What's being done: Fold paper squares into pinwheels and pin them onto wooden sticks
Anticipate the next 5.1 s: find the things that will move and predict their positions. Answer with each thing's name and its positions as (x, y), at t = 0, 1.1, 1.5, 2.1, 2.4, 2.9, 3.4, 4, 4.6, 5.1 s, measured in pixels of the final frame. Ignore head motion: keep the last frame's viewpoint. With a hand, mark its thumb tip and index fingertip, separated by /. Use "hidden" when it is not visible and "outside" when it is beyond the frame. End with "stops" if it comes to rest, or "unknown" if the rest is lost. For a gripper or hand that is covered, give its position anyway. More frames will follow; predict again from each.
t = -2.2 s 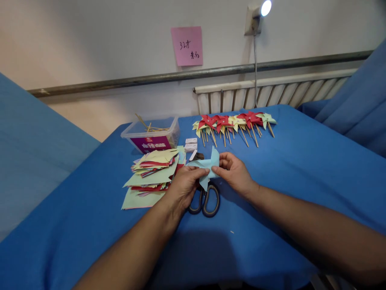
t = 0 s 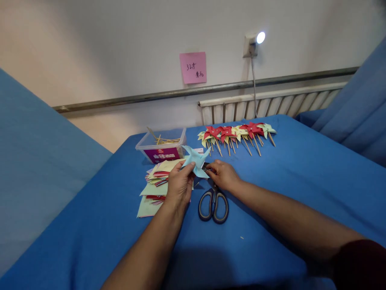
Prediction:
light blue paper pinwheel: (197, 160) (203, 164) (210, 167) (211, 167) (211, 167) (212, 168) (216, 170) stops
left hand: (197, 164)/(192, 160) (203, 166)/(199, 163) (210, 169)/(205, 165) (211, 169)/(206, 166) (210, 169)/(205, 167) (211, 169)/(205, 169) (213, 173)/(211, 172) (219, 175)/(215, 173) stops
right hand: (207, 172)/(205, 170) (216, 174)/(219, 179) (225, 181)/(225, 183) (228, 184)/(229, 186) (230, 182)/(231, 186) (231, 184)/(231, 185) (224, 178)/(224, 180) stops

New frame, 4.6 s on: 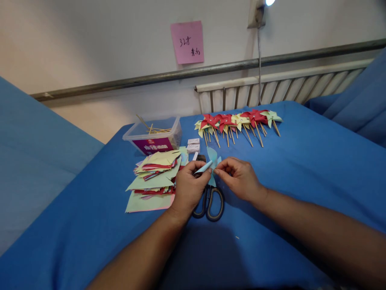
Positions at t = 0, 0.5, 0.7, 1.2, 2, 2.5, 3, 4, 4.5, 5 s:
left hand: (214, 169)/(209, 168) (213, 169)/(209, 168) (212, 169)/(208, 168) (212, 170)/(209, 167) (209, 174)/(210, 170) (210, 172)/(210, 170) (211, 174)/(212, 171) (211, 176)/(211, 175) (213, 173)/(209, 171) (211, 170)/(203, 161)

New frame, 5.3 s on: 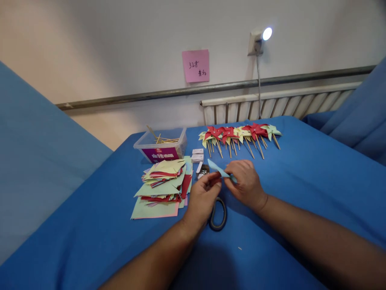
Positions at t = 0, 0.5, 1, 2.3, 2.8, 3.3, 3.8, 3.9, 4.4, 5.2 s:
light blue paper pinwheel: (221, 171) (210, 169) (213, 174) (220, 185) (215, 189) (219, 187) (219, 182) (215, 178) (212, 175) (209, 173)
wooden stick: hidden hidden hidden hidden hidden hidden (204, 153) (216, 160) (237, 171) (230, 192)
left hand: (223, 182)/(221, 174) (217, 177)/(214, 172) (215, 175)/(215, 176) (220, 184)/(214, 181) (225, 190)/(218, 187) (222, 190)/(218, 186) (217, 183)/(214, 181) (214, 180)/(212, 178) (214, 177)/(211, 176) (209, 175)/(205, 174)
right hand: (226, 177)/(224, 176) (217, 190)/(213, 174) (221, 181)/(220, 173) (190, 146)/(186, 143) unknown

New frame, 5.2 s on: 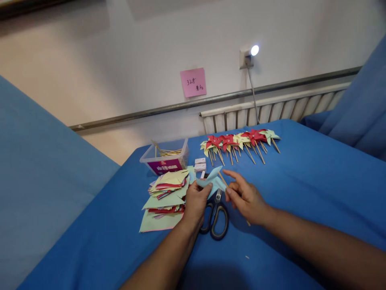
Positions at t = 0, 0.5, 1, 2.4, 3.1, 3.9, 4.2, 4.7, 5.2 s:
wooden stick: (234, 199) (230, 196) (237, 208) (237, 209) (235, 210) stops
left hand: (213, 184)/(209, 182) (216, 184)/(213, 180) (217, 185)/(214, 181) (218, 185)/(214, 182) (219, 185)/(216, 182) (219, 185)/(216, 183) (219, 185)/(216, 183) stops
right hand: (228, 191)/(222, 175) (224, 192)/(223, 196) (223, 192)/(226, 200) (222, 191)/(226, 199) (219, 194)/(225, 199) (219, 195)/(227, 198) stops

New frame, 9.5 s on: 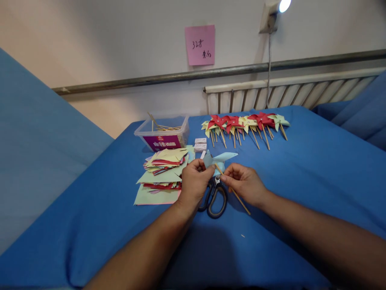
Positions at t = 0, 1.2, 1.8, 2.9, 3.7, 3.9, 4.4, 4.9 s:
light blue paper pinwheel: (217, 163) (216, 163) (216, 162) (216, 162) (218, 155) (221, 158) (220, 156) (217, 164)
wooden stick: (233, 190) (228, 185) (227, 182) (229, 184) (234, 182) (234, 182) (233, 183) (230, 193)
small metal thumbtack: hidden hidden hidden hidden hidden hidden (220, 155) (216, 163)
left hand: (217, 165)/(211, 169) (217, 166)/(210, 169) (218, 165)/(211, 168) (218, 167)/(211, 163) (201, 159)/(213, 158) (205, 159)/(213, 158) (213, 160)/(208, 155) (216, 162)/(212, 164)
right hand: (219, 177)/(225, 180) (226, 180)/(216, 168) (226, 179)/(219, 170) (224, 177)/(224, 177) (225, 170)/(225, 173) (225, 168)/(225, 171) (224, 165)/(225, 171) (219, 174)/(219, 179)

